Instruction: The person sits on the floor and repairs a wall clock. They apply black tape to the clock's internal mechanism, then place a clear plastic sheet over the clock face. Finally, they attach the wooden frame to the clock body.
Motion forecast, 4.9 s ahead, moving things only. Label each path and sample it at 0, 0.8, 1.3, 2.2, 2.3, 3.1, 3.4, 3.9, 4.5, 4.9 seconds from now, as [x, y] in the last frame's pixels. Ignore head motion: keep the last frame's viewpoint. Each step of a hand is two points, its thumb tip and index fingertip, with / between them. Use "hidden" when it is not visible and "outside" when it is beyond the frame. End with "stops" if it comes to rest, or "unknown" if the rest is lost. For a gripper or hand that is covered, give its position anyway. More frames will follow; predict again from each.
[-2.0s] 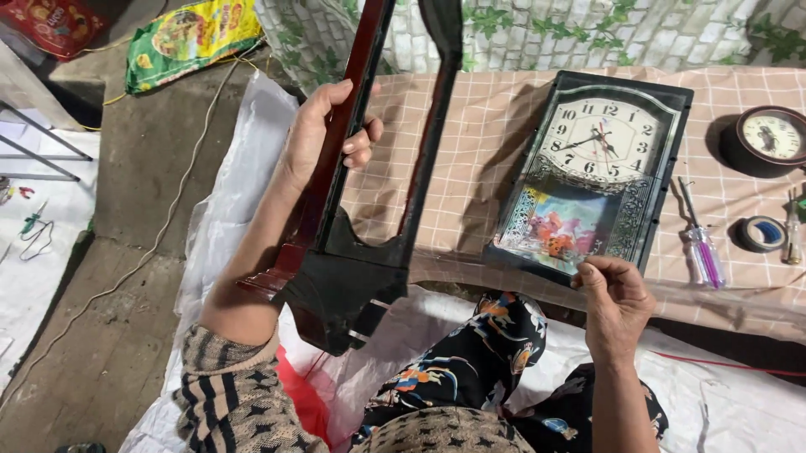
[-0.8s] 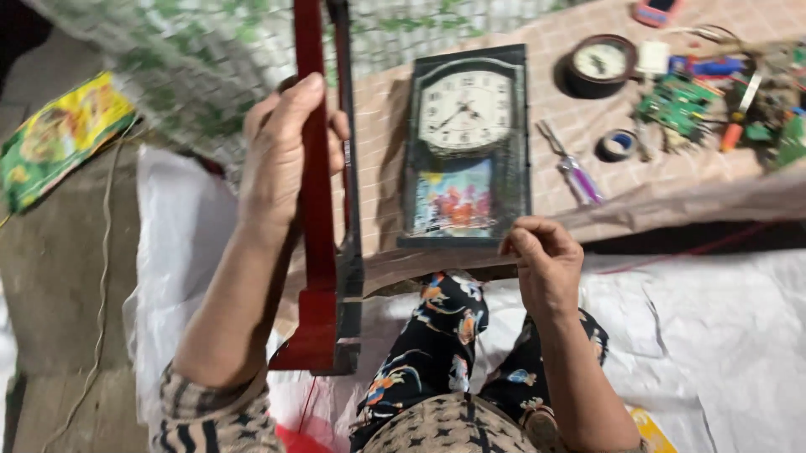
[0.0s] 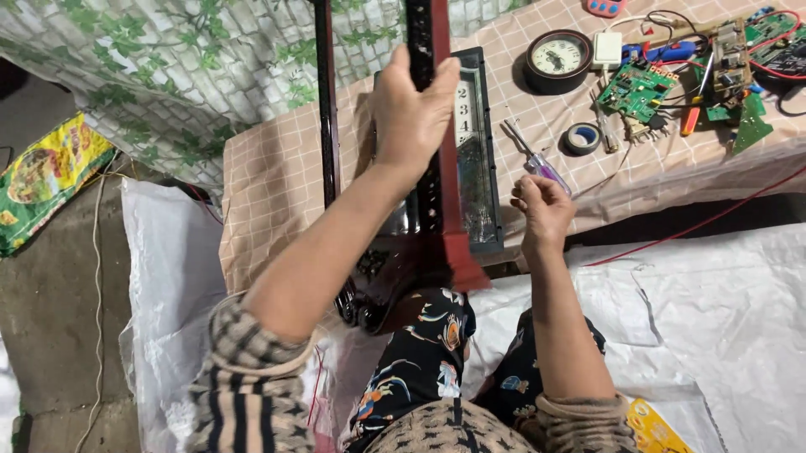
dark red wooden clock frame: [393, 157] [406, 129] [401, 139] [269, 208] [213, 248] [141, 317] [147, 322] [176, 292] [228, 265] [339, 195]
small metal screw: hidden hidden hidden [402, 274] [361, 298] [270, 368] [290, 355] hidden hidden hidden
left hand: [454, 54]/[444, 70] [488, 98]/[463, 89] [483, 103]/[459, 87] [262, 159]/[257, 131] [172, 218]/[172, 148] [42, 343]/[69, 231] [81, 330]/[94, 221] [184, 318]/[173, 219] [254, 275]/[230, 197] [427, 129]/[405, 98]
right hand: [527, 179]/[526, 179] [495, 203]/[493, 204] [477, 213]/[481, 215] [407, 272]/[403, 272] [369, 300]/[362, 296] [280, 371]/[278, 366] [298, 360]/[297, 354] [301, 353]/[304, 352] [373, 302]/[374, 302] [476, 252]/[470, 243]

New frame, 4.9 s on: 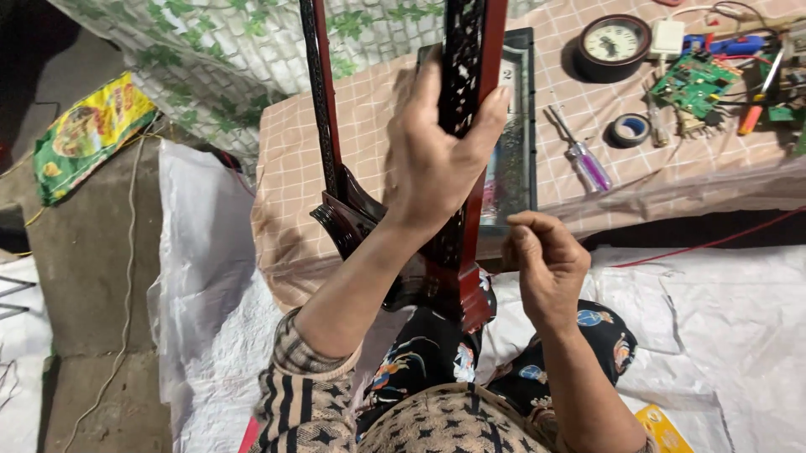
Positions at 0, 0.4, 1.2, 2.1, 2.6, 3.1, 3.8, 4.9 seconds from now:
dark red wooden clock frame: [405, 151] [442, 128] [473, 126] [479, 150] [477, 148] [476, 146] [479, 144] [475, 140]
left hand: [504, 94]/[484, 62] [549, 74]/[506, 39] [396, 152]/[356, 105] [424, 189]/[399, 166] [423, 193]/[397, 169] [430, 190]/[400, 167] [430, 184]/[401, 167] [433, 175]/[401, 157]
right hand: [517, 230]/[512, 221] [506, 207]/[503, 202] [553, 199]/[548, 192] [558, 202]/[575, 225] [552, 214]/[568, 234] [554, 214]/[566, 234] [561, 207]/[569, 230] [561, 198]/[566, 221]

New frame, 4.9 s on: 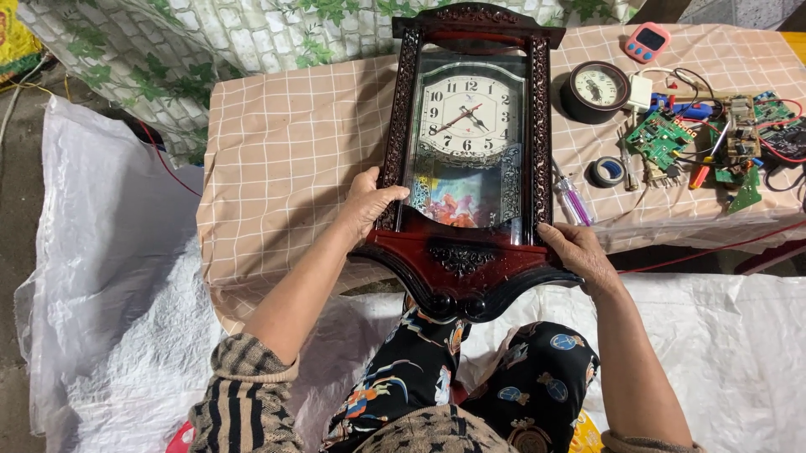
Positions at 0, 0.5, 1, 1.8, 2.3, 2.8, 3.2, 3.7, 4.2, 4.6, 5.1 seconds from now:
dark red wooden clock frame: [466, 157] [468, 159] [465, 154] [467, 160] [466, 173] stops
left hand: [426, 193]/[380, 164] [417, 194]/[375, 172] [404, 196]/[397, 176] [434, 209]/[381, 184] [411, 184]/[382, 175] [416, 179]/[380, 162] [409, 182]/[399, 166] [410, 184]/[400, 166] [423, 180]/[403, 158] [415, 176]/[400, 160] [415, 186]/[411, 189]
right hand: [540, 226]/[541, 248] [538, 228]/[542, 250] [538, 227]/[539, 246] [543, 233]/[545, 257] [571, 217]/[570, 206] [567, 213]/[562, 209] [570, 215]/[566, 212] [569, 215]/[565, 213] [569, 216]/[566, 213] [569, 217]/[565, 214] [563, 208]/[557, 210]

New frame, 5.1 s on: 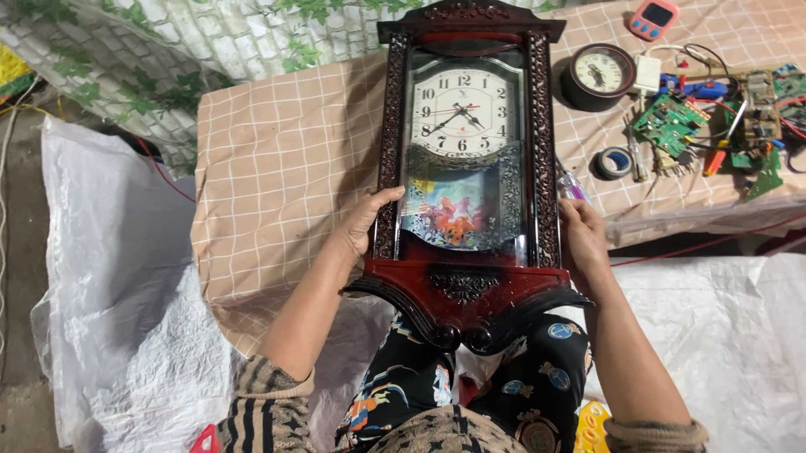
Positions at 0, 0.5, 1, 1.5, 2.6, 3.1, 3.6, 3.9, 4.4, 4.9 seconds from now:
dark red wooden clock frame: [466, 172] [470, 174] [473, 177] [463, 180] [384, 187] [341, 187] [339, 189] [340, 188] [342, 177] [338, 178]
black clock body with white dial: [462, 152] [470, 153] [473, 155] [462, 156] [375, 165] [327, 170] [326, 170] [328, 170] [332, 161] [332, 161]
left hand: [407, 193]/[404, 195] [424, 194]/[386, 192] [421, 180]/[420, 184] [413, 194]/[396, 192] [320, 212]/[318, 209] [281, 220]/[280, 216] [279, 212]/[277, 214] [291, 207]/[286, 213] [293, 201]/[280, 198] [292, 194]/[250, 173]
right hand: [567, 204]/[561, 206] [557, 188]/[552, 198] [559, 180]/[555, 187] [553, 181]/[548, 186] [477, 169]/[474, 178] [426, 171]/[427, 180] [432, 171]/[431, 178] [430, 171]/[430, 180] [435, 190]/[433, 198] [432, 211]/[432, 213]

